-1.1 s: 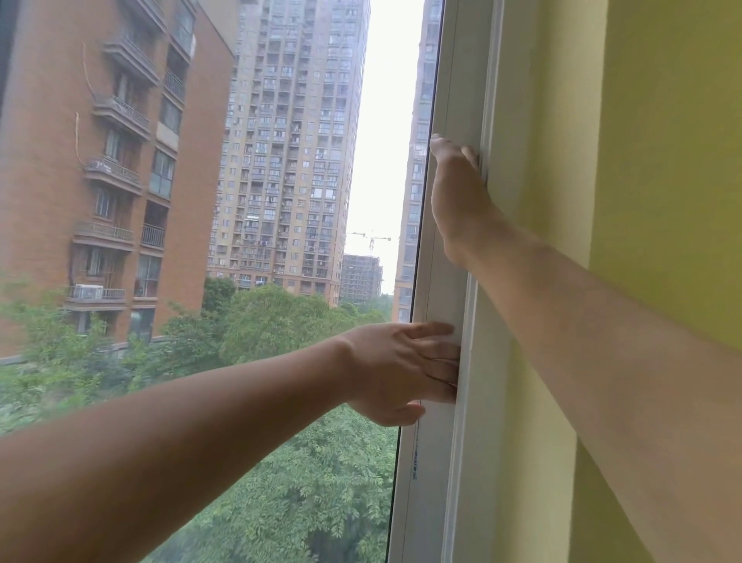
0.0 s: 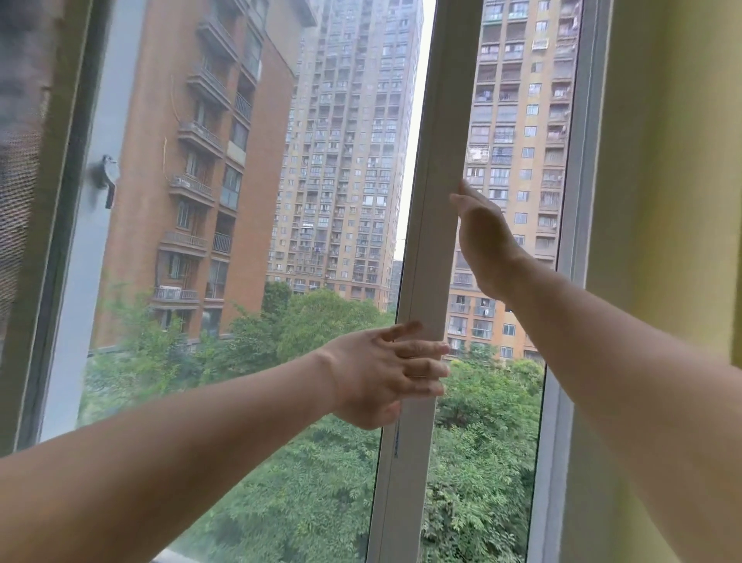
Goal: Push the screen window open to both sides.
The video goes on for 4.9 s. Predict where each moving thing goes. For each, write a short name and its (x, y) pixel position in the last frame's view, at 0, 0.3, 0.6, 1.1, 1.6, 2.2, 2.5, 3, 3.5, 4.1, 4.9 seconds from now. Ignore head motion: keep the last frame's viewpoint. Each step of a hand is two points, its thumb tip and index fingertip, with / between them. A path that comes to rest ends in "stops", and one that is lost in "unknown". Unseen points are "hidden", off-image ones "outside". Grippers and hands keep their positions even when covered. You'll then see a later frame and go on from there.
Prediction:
sliding glass window panel with white frame: (278, 273) (269, 277) (265, 278) (252, 284) (241, 275) (226, 262) (218, 263) (197, 261) (173, 254) (137, 244) (116, 251)
left hand: (413, 402)/(455, 380) (381, 397)/(429, 374) (355, 393)/(406, 369) (321, 387)/(371, 360) (285, 381)/(340, 357) (241, 371)/(301, 350) (223, 364)/(286, 347) (190, 356)/(253, 343) (147, 346)/(214, 334) (101, 335)/(158, 318) (76, 329)/(116, 311)
right hand: (452, 201)/(444, 177) (427, 208)/(426, 186) (410, 204)/(403, 190) (379, 211)/(373, 192) (352, 212)/(349, 195) (311, 213)/(313, 192) (291, 215)/(300, 191) (265, 213)/(270, 191) (226, 208)/(230, 189) (163, 204)/(171, 187) (121, 201)/(131, 186)

